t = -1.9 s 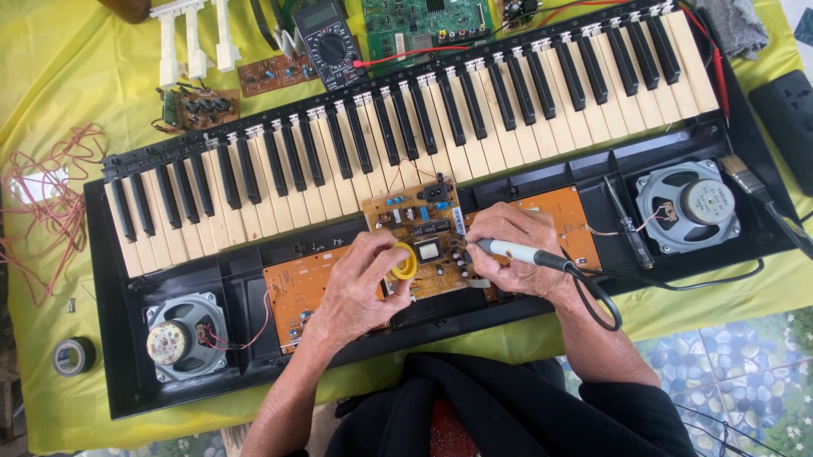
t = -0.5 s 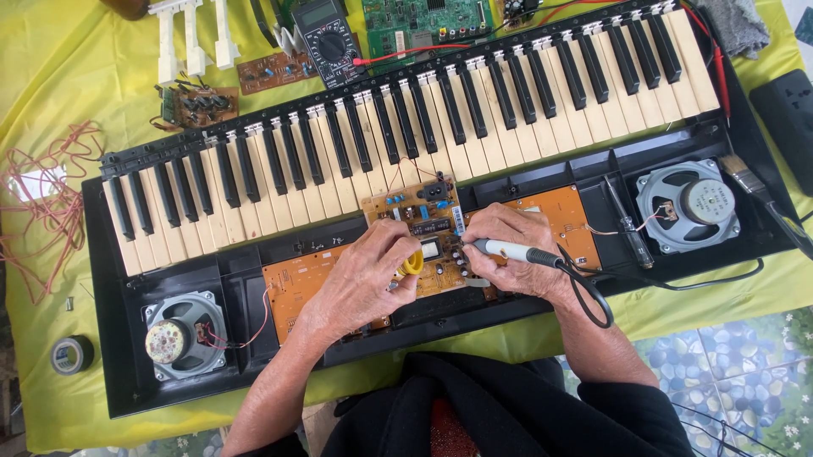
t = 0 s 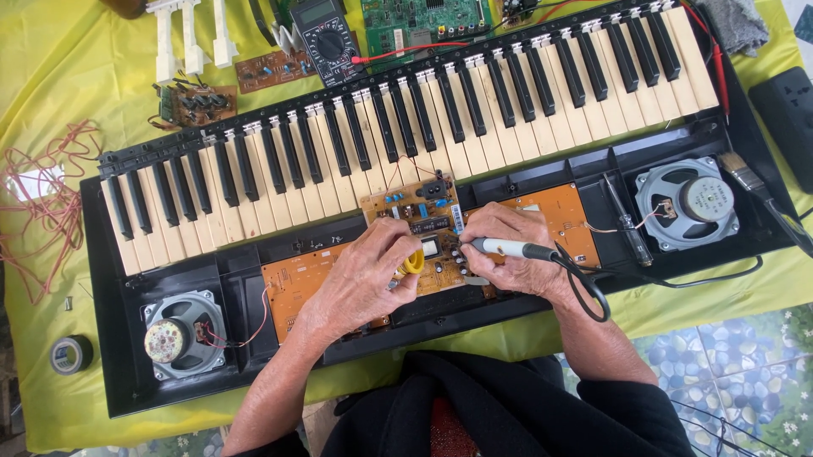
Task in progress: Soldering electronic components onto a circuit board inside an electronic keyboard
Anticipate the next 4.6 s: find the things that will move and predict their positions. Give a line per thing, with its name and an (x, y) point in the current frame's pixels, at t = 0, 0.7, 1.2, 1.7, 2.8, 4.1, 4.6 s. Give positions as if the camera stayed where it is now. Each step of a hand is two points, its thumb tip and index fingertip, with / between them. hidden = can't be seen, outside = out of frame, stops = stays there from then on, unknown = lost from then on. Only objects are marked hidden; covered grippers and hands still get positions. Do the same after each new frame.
white and grey soldering iron: (511, 249) (495, 212) (459, 213) (460, 220) (454, 227) (467, 225) (463, 226)
yellow solder wire spool: (410, 259) (355, 254) (351, 257) (361, 256) (367, 251) (369, 246) (370, 245)
left hand: (410, 265)/(418, 250) (362, 266)/(358, 250) (363, 270)/(352, 258) (367, 267)/(365, 254) (373, 266)/(369, 234) (384, 261)/(362, 232) (384, 260)/(364, 229)
right hand: (463, 238)/(461, 245) (436, 213)/(434, 207) (412, 217)/(409, 210) (412, 214)/(409, 213) stops

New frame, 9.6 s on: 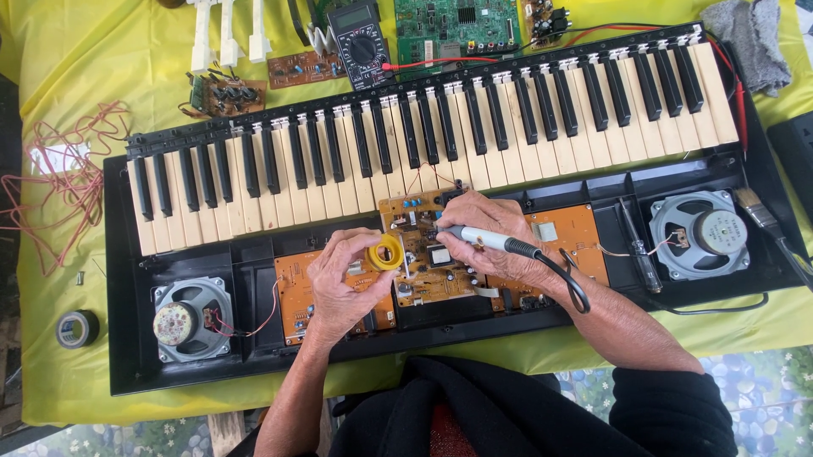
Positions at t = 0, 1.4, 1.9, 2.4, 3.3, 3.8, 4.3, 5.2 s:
yellow solder wire spool: (386, 253) (392, 263) (392, 264) (392, 263) (372, 274) (376, 273) (380, 273) (390, 272)
left hand: (398, 264)/(380, 239) (403, 274)/(388, 252) (404, 274)/(390, 253) (404, 274)/(390, 253) (386, 282)/(363, 263) (387, 282)/(366, 264) (391, 282)/(371, 262) (400, 281)/(385, 263)

